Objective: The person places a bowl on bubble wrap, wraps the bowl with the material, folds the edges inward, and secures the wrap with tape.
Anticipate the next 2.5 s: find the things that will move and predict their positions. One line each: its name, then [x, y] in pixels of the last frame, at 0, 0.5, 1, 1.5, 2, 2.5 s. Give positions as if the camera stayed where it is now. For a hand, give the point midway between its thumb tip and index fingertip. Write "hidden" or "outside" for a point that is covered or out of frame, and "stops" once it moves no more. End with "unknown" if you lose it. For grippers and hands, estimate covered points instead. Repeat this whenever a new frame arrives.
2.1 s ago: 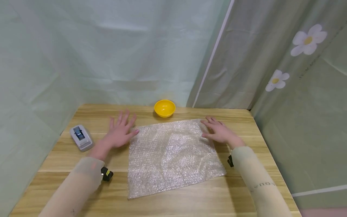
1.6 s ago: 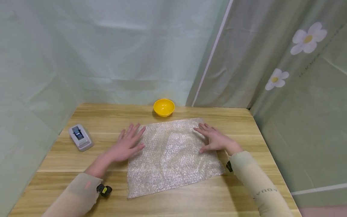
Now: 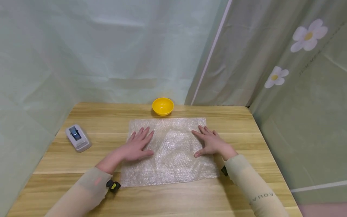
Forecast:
right hand: [187, 143] [187, 145] [189, 145] [190, 146] [190, 140] [171, 114]

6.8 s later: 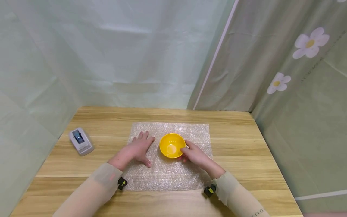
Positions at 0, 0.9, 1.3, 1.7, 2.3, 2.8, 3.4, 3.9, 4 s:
right hand: [174, 146] [187, 168] [206, 186] [207, 187] [207, 180] [193, 160] [190, 150] [179, 144] [175, 142]

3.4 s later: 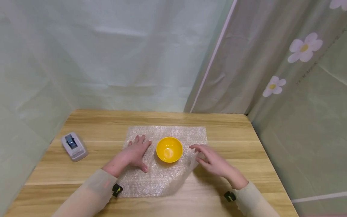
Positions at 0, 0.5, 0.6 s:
right hand: [187, 153] [176, 147] [172, 146]

